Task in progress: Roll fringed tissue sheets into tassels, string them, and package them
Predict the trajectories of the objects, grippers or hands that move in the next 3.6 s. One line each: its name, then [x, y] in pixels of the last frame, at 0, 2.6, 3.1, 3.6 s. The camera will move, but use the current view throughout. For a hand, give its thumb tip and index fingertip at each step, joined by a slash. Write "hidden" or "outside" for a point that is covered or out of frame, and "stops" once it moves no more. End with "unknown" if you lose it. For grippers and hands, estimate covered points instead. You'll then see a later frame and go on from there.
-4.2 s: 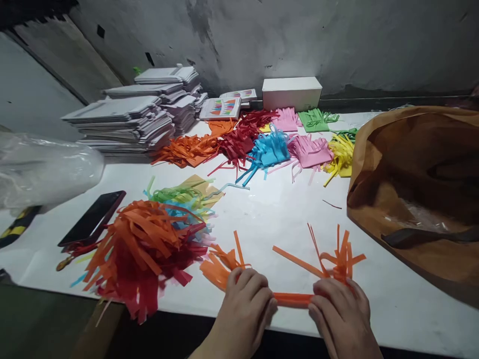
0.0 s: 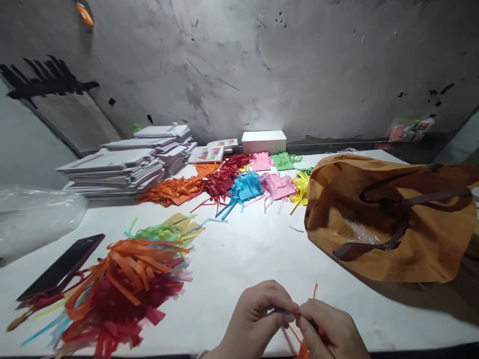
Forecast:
brown tote bag: [389, 219] [389, 219] [389, 219] [366, 216]
right hand: [299, 315]/[301, 340] [288, 228]/[292, 227] unknown

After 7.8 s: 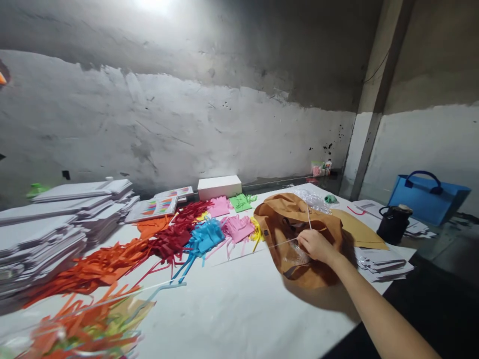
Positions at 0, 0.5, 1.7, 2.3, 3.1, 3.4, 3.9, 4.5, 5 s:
white string: [269, 247] [214, 320] [225, 351] [221, 354] [225, 348] [228, 349] [229, 346] stops
thin metal needle: hidden hidden [206, 325] [206, 323] [223, 326] [233, 333] [233, 337] [227, 337] [227, 320]
right hand: [282, 254]/[287, 253] [283, 246]/[287, 245] [215, 322]/[213, 334] [213, 324]/[208, 329] [228, 321]/[226, 326] [238, 328]/[237, 335] [237, 332]/[240, 343] [226, 351]/[220, 335] [235, 310]/[229, 321]

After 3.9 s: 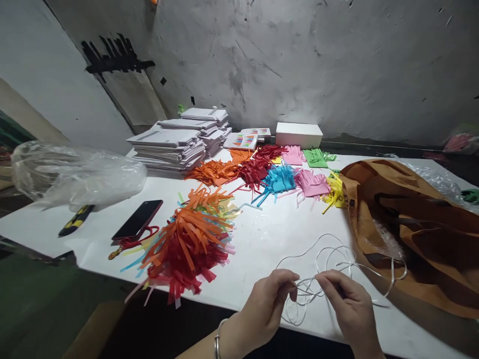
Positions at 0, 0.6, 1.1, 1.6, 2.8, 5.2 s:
white string: [311, 285] [311, 285] [308, 282] [282, 265] [264, 268] hidden
thin metal needle: [312, 278] [311, 278] [314, 265] [300, 231] hidden hidden
bunch of multicolored tassels: [189, 241] [189, 241] [189, 241] [189, 241] [189, 241] [212, 228]
left hand: [285, 289]/[297, 279] [291, 287]/[298, 273] [292, 285]/[299, 290] [239, 265]/[249, 264] [305, 291]/[301, 257] [218, 256]/[227, 253]
right hand: [319, 279]/[317, 287] [309, 288]/[304, 272] [325, 263]/[316, 267] [307, 226]/[306, 227] [299, 228]/[298, 228] unknown

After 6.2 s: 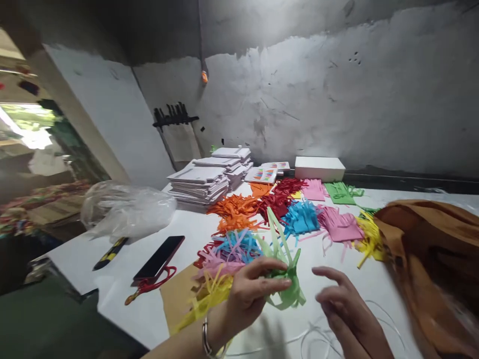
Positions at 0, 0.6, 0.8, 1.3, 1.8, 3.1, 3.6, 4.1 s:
white string: [318, 339] [318, 339] [318, 339] outside outside hidden hidden outside
thin metal needle: hidden hidden hidden [320, 344] [317, 342] hidden hidden [318, 334]
green tissue tassel: [284, 274] outside outside outside outside outside outside outside
pink tissue tassel: [219, 261] [219, 261] [219, 261] [219, 261] [219, 261] [219, 261] [231, 249] outside
left hand: [271, 285]/[293, 286] [282, 334]/[292, 313] outside/[324, 344] outside/[318, 353] outside/[315, 353] [297, 349]/[297, 332] [230, 240]/[237, 238] [304, 323]/[306, 322]

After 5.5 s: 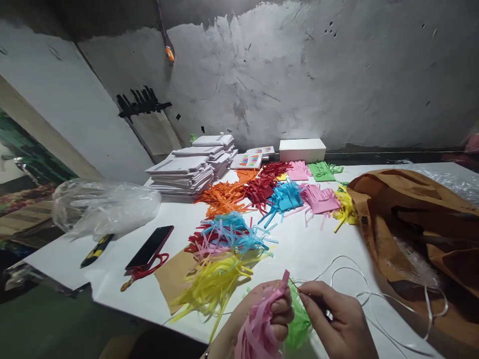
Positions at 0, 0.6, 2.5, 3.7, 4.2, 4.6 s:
white string: [358, 284] [353, 286] hidden [349, 287] [336, 278] [347, 270]
pink tissue tassel: [262, 324] [277, 330] [299, 322] [300, 332] [302, 331] [304, 330]
left hand: [286, 285]/[282, 298] [291, 293]/[293, 302] [258, 263]/[260, 264] [323, 301]/[323, 312] [313, 304]/[316, 309] [322, 303]/[316, 304]
right hand: [301, 299]/[294, 302] [292, 302]/[283, 301] unknown

